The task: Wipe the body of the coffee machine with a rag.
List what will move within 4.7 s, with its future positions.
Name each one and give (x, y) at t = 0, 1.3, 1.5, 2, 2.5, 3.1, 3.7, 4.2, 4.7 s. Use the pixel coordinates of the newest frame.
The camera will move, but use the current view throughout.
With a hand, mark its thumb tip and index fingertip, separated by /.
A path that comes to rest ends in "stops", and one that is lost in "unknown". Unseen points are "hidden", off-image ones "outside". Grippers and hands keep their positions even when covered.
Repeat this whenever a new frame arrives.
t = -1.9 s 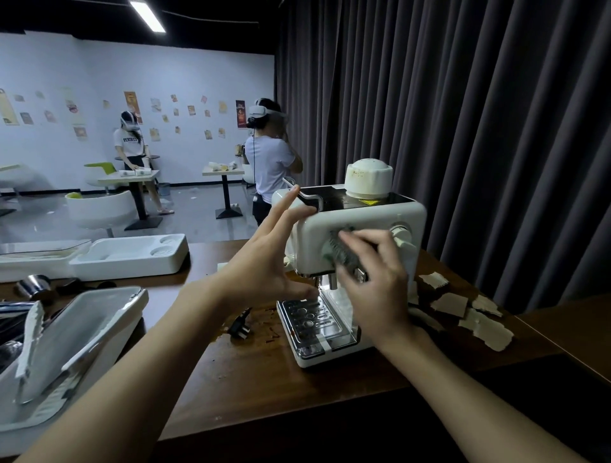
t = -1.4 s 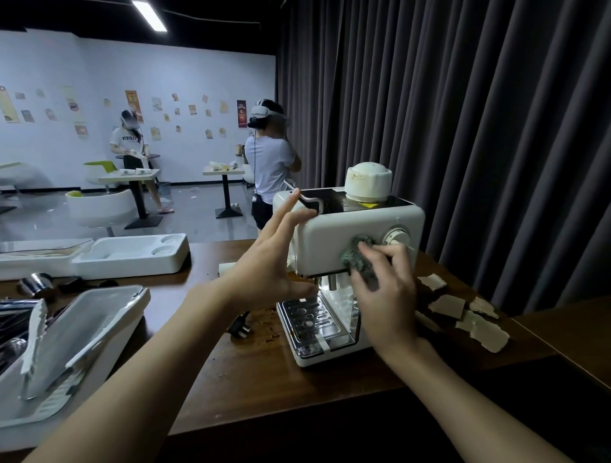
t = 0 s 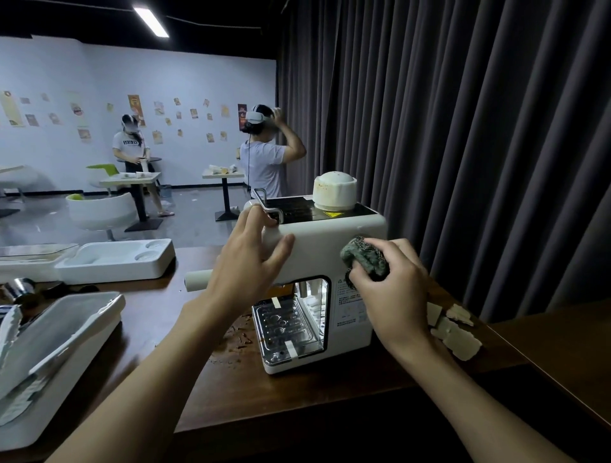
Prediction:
white coffee machine: (323, 272) (316, 268) (317, 267) (310, 276) (315, 276) (320, 277) (315, 284) (275, 289) (260, 291)
green rag: (364, 258) (382, 246) (381, 245) (365, 267) (398, 214) (382, 221) (381, 232) (346, 255) (328, 244)
left hand: (293, 234)/(275, 224) (305, 228)/(282, 205) (307, 231)/(283, 213) (297, 225)/(271, 217) (361, 248)/(329, 215) (361, 253)/(331, 232) (303, 262)/(294, 228) (237, 261)/(244, 229) (231, 259)/(240, 231)
right hand: (356, 260)/(363, 237) (373, 252)/(373, 228) (370, 252)/(369, 228) (351, 269)/(350, 242) (387, 216)/(391, 203) (372, 225)/(375, 206) (369, 231)/(373, 216) (331, 261)/(335, 239) (321, 252)/(338, 236)

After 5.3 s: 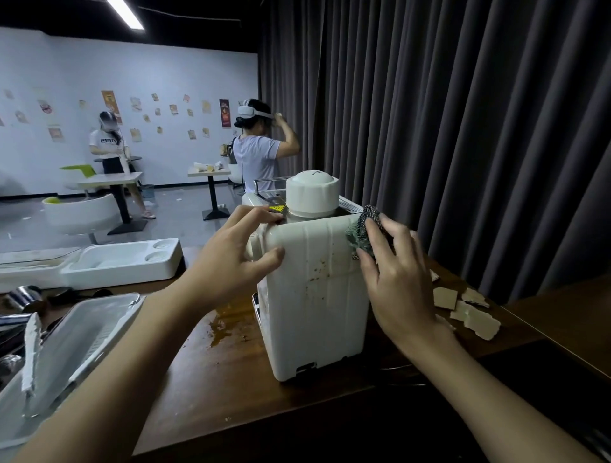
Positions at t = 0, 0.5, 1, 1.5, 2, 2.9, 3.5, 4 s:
green rag: (367, 232) (370, 232) (288, 244) (363, 245) (307, 267) (300, 288) (301, 306) (356, 300)
left hand: (285, 248)/(284, 222) (281, 244)/(283, 221) (256, 225)/(286, 219) (276, 233)/(286, 220) (273, 234)/(283, 219) (279, 238)/(282, 220) (280, 240)/(283, 221) (287, 257)/(284, 216)
right hand: (364, 249)/(375, 217) (373, 239)/(384, 221) (286, 255)/(294, 234) (357, 248)/(372, 233) (309, 274)/(313, 255) (299, 300)/(302, 280) (293, 314)/(303, 300) (349, 299)/(366, 288)

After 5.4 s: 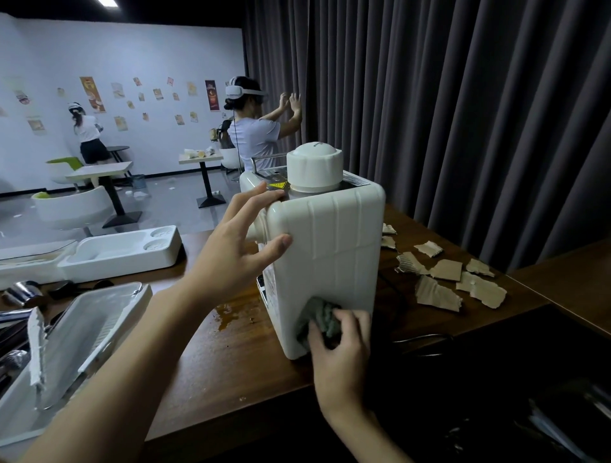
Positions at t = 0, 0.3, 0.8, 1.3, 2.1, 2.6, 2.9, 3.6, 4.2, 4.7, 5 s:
green rag: (319, 322) (360, 306) (333, 330) (302, 347) (371, 318) (371, 324) (362, 320) (349, 310) (338, 324) (369, 323) (356, 323)
left hand: (292, 235)/(288, 191) (294, 236)/(288, 192) (293, 236)/(286, 193) (296, 238)/(288, 194) (362, 313)/(362, 310) (330, 301)/(341, 287) (332, 299)/(351, 305) (321, 308)/(316, 301) (324, 328)/(325, 309) (293, 280)/(288, 234) (288, 270)/(283, 188)
right hand: (312, 323)/(327, 315) (354, 304)/(369, 298) (330, 328)/(344, 320) (295, 345)/(309, 335) (378, 307)/(370, 291) (398, 298)/(392, 274) (392, 302)/(368, 286) (352, 322)/(362, 307) (343, 329)/(358, 300) (374, 320)/(388, 317) (350, 327)/(369, 304)

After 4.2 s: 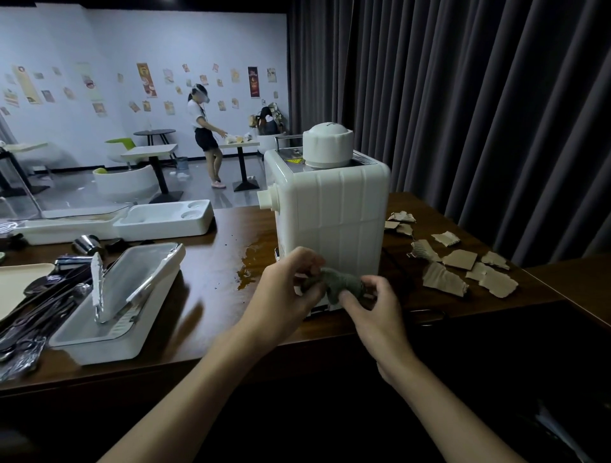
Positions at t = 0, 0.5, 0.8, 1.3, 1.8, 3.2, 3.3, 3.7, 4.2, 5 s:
green rag: (336, 285) (366, 290) (357, 291) (350, 299) (368, 290) (371, 285) (357, 291) (329, 291) (309, 281) (310, 261)
left hand: (322, 286)/(324, 268) (298, 241)/(297, 201) (296, 235)/(296, 162) (297, 241)/(296, 166) (299, 240)/(295, 165) (299, 241)/(296, 165) (298, 241)/(295, 165) (298, 240)/(296, 166) (297, 241)/(295, 165) (295, 230)/(296, 165)
right hand: (341, 291)/(359, 270) (371, 288)/(383, 286) (350, 294)/(372, 277) (352, 306)/(362, 282) (358, 298)/(368, 286) (362, 287)/(377, 278) (347, 293)/(361, 284) (320, 298)/(332, 285) (299, 288)/(317, 269) (302, 270)/(315, 252)

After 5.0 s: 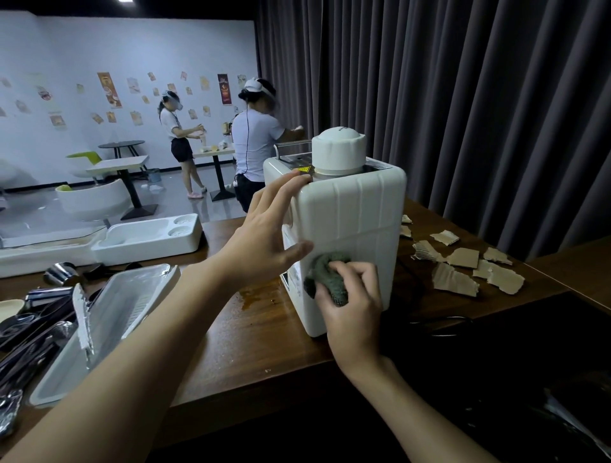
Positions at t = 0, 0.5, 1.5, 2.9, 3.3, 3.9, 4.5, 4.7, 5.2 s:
white coffee machine: (342, 237) (340, 237) (339, 236) (342, 237) (345, 239) (342, 234) (316, 236) (314, 237) (319, 235)
green rag: (327, 276) (367, 247) (326, 234) (345, 196) (410, 187) (405, 192) (371, 132) (354, 136) (353, 134)
left hand: (311, 244)/(308, 174) (309, 243)/(309, 174) (293, 242)/(308, 175) (310, 240)/(310, 176) (326, 229)/(312, 183) (329, 209)/(299, 177) (335, 148)/(280, 141) (335, 152)/(281, 135) (320, 159)/(278, 129)
right hand: (319, 286)/(332, 265) (359, 252)/(375, 235) (321, 242)/(328, 219) (326, 202)/(341, 175) (401, 186)/(408, 164) (394, 192)/(393, 169) (362, 132)/(359, 124) (345, 137)/(342, 128) (343, 135)/(343, 123)

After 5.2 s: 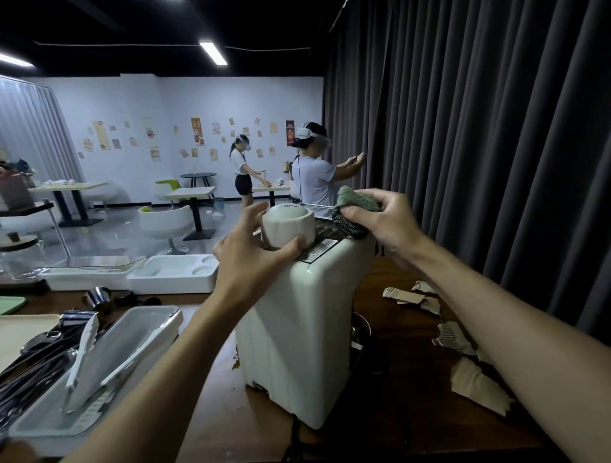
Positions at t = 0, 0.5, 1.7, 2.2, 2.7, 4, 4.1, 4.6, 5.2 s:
white coffee machine: (301, 313) (314, 318) (330, 318) (332, 318) (331, 318) (329, 315) stops
green rag: (354, 210) (381, 218) (414, 266) (412, 273) (399, 280) (379, 286) (379, 283) (403, 273) (339, 308)
left hand: (306, 237)/(274, 202) (314, 250)/(287, 205) (307, 262)/(286, 206) (306, 262)/(285, 207) (305, 262)/(285, 208) (283, 248)/(284, 211) stops
right hand: (342, 211)/(345, 198) (367, 215)/(371, 202) (413, 281)/(419, 254) (409, 294)/(417, 262) (400, 299)/(401, 266) (373, 290)/(382, 269) (373, 289)/(382, 267) (395, 280)/(406, 259) (340, 319)/(339, 292)

